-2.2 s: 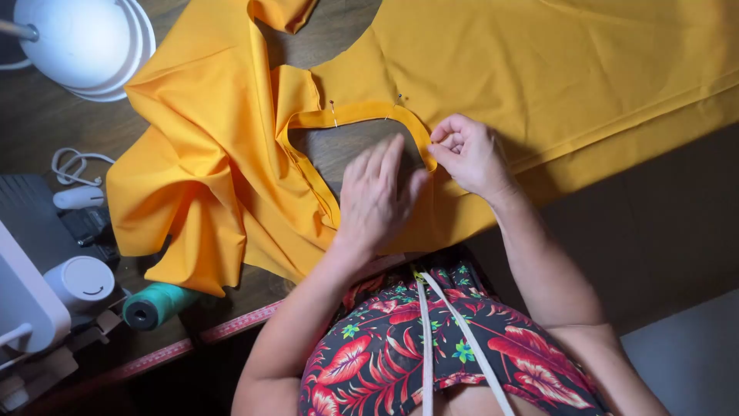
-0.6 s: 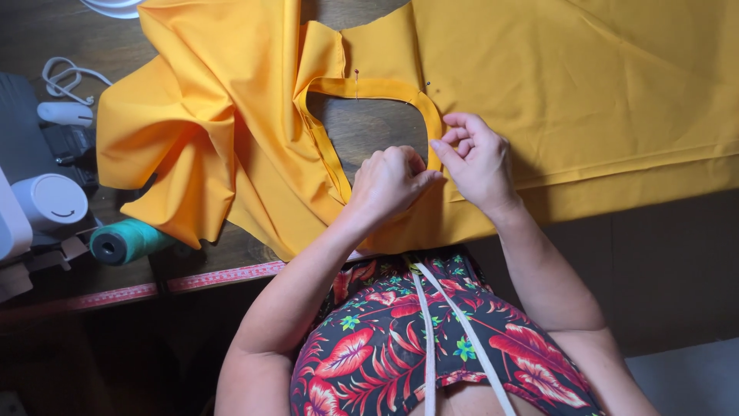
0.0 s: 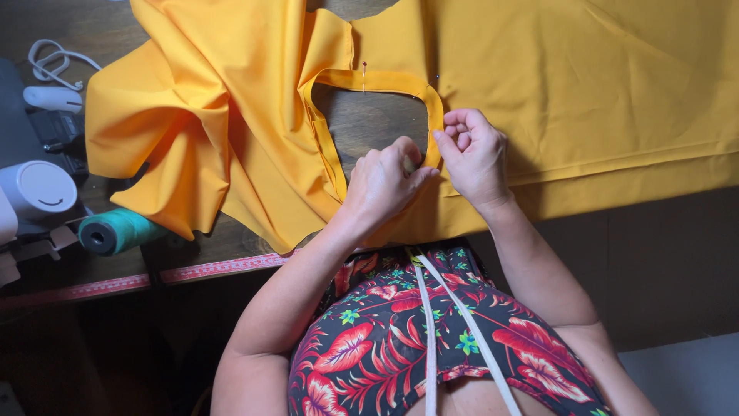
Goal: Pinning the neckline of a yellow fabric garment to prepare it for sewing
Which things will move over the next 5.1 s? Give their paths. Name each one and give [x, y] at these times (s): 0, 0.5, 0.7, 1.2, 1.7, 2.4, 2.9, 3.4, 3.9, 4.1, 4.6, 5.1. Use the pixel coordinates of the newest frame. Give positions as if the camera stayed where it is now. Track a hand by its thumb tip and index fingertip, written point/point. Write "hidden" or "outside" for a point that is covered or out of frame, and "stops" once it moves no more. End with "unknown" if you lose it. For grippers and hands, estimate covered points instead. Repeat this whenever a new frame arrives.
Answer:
left hand: [431, 171]/[415, 163] [425, 190]/[417, 187] [419, 185]/[429, 161] [432, 172]/[430, 130] [432, 174]/[434, 118] [429, 170]/[437, 116] [431, 172]/[434, 114] [439, 166]/[437, 106] [435, 169]/[441, 113] [437, 169]/[436, 114] [437, 150]/[425, 145] [436, 144]/[414, 126]
right hand: [441, 133]/[447, 123] [439, 131]/[453, 127] [439, 132]/[452, 131] [442, 134]/[451, 129] [443, 142]/[440, 128] outside unknown

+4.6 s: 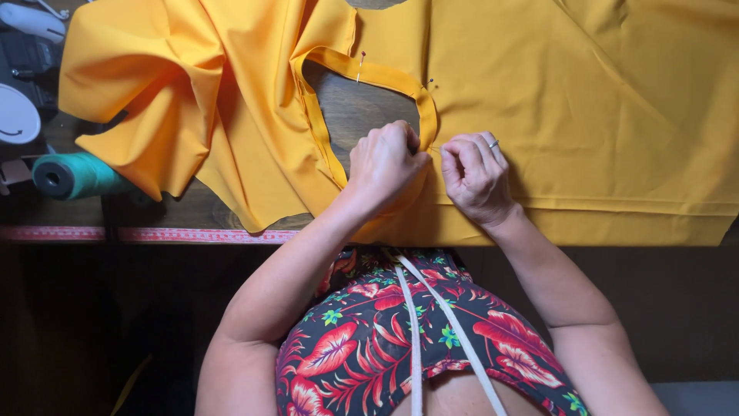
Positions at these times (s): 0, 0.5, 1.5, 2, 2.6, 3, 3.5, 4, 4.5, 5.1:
left hand: [424, 156]/[414, 149] [424, 150]/[406, 128] [427, 151]/[423, 147] [426, 154]/[425, 157] [420, 149]/[426, 157] [419, 148]/[425, 156] [423, 149]/[427, 159] [421, 148]/[426, 160] [419, 149]/[425, 157] [423, 156]/[421, 139]
right hand: [444, 147]/[446, 152] [446, 153]/[448, 158] [438, 153]/[442, 153] [447, 151]/[449, 153] [443, 159]/[447, 154] [440, 158]/[445, 153] [440, 160]/[445, 155] [437, 159]/[442, 154] [436, 161]/[442, 155] [450, 133]/[451, 120]

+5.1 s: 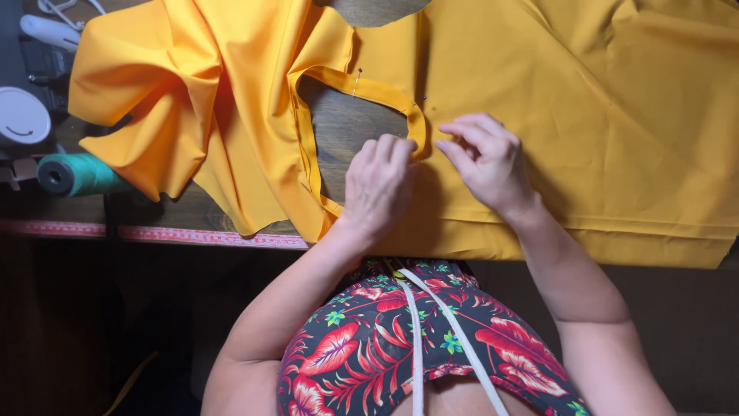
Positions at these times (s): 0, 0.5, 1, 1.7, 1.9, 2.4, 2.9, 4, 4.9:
yellow fabric garment: [440, 112] [433, 96] [432, 124] [423, 119] [425, 118] [423, 121] [430, 123] [420, 114] [419, 105]
left hand: [414, 164]/[411, 147] [402, 132]/[378, 96] [372, 124]/[366, 63] [424, 173]/[410, 112] [420, 176]/[417, 116] [410, 182]/[414, 116] [408, 183]/[413, 116] [411, 181]/[402, 103] [400, 182]/[391, 187]
right hand: [441, 142]/[442, 130] [408, 123]/[413, 118] [430, 143]/[425, 101] [429, 154]/[420, 121] [426, 165]/[418, 132] [427, 167]/[412, 142] [448, 170]/[451, 114] [416, 167]/[408, 132] [402, 149]/[402, 128]

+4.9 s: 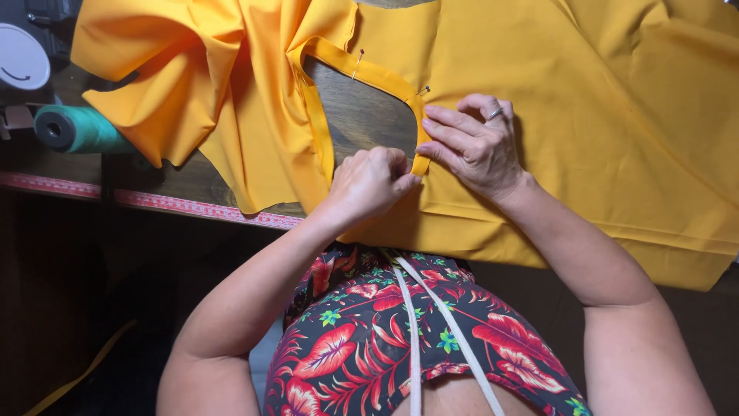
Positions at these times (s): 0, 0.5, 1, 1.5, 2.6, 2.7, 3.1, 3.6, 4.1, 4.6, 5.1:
yellow fabric garment: [443, 99] [441, 100] [440, 102] [441, 102] [443, 102] [442, 100] [439, 111] [438, 111] [445, 104] [455, 104] [459, 105]
left hand: [414, 177]/[403, 181] [400, 187]/[385, 191] [394, 197]/[380, 201] [367, 202]/[373, 199] [345, 211]/[350, 205] [335, 206]/[341, 205] [335, 215]/[327, 217] [334, 216]/[323, 210] [336, 195]/[317, 200] [334, 197]/[316, 163] [310, 172]/[306, 183]
right hand: [421, 144]/[423, 122] [418, 144]/[423, 122] [418, 142]/[421, 121] [412, 165]/[423, 122] [414, 161]/[425, 123] [412, 165]/[424, 121] [390, 178]/[405, 142] [389, 180]/[397, 154] [385, 181]/[392, 180] [385, 175]/[385, 170] [393, 178]/[400, 172]

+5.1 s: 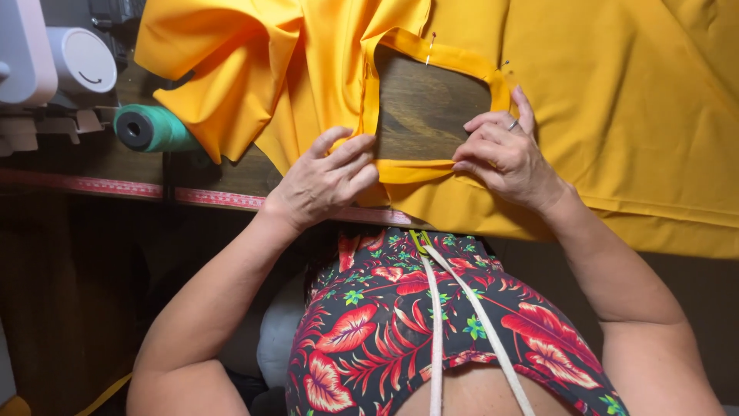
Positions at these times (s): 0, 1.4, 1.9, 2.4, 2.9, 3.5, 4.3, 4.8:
yellow fabric garment: [525, 84] [535, 88] [536, 88] [529, 90] [527, 96] [529, 98] [524, 102] [521, 99]
left hand: [372, 163]/[366, 174] [391, 168]/[383, 171] [387, 164]/[368, 164] [403, 178]/[411, 178] [440, 175]/[458, 158] [481, 154]/[476, 143] [466, 172]/[444, 168] [454, 176]/[436, 178]
right hand: [450, 165]/[456, 158] [450, 158]/[458, 156] [450, 157]/[457, 153] [480, 157]/[480, 155] [484, 165]/[479, 161] [492, 159]/[496, 157] [487, 166]/[488, 163] [469, 155]/[472, 143]

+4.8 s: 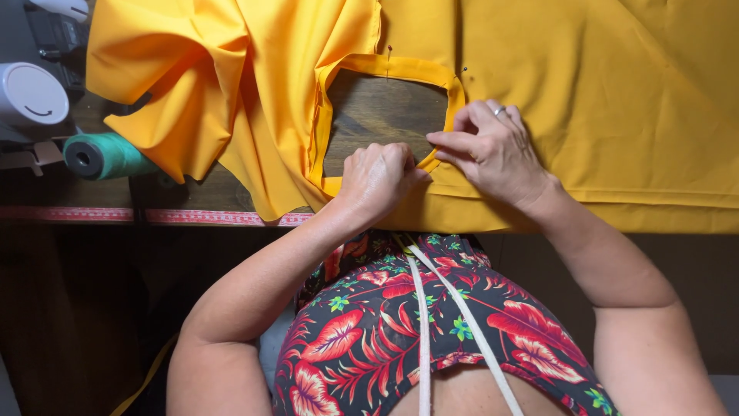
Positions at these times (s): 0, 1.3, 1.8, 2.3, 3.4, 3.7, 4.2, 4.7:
yellow fabric garment: [480, 90] [495, 90] [479, 107] [481, 69] stops
left hand: [423, 173]/[406, 176] [426, 181]/[403, 173] [426, 188]/[465, 116] [436, 165]/[465, 72] [405, 176]/[460, 74] [422, 168]/[461, 59] [425, 152]/[407, 141] [433, 143]/[427, 142]
right hand: [433, 151]/[436, 138] [435, 165]/[442, 148] [524, 71]/[556, 6] [429, 190]/[444, 134] [419, 199]/[432, 146] [419, 209]/[433, 161] [452, 143]/[447, 132] [447, 132]/[451, 130]

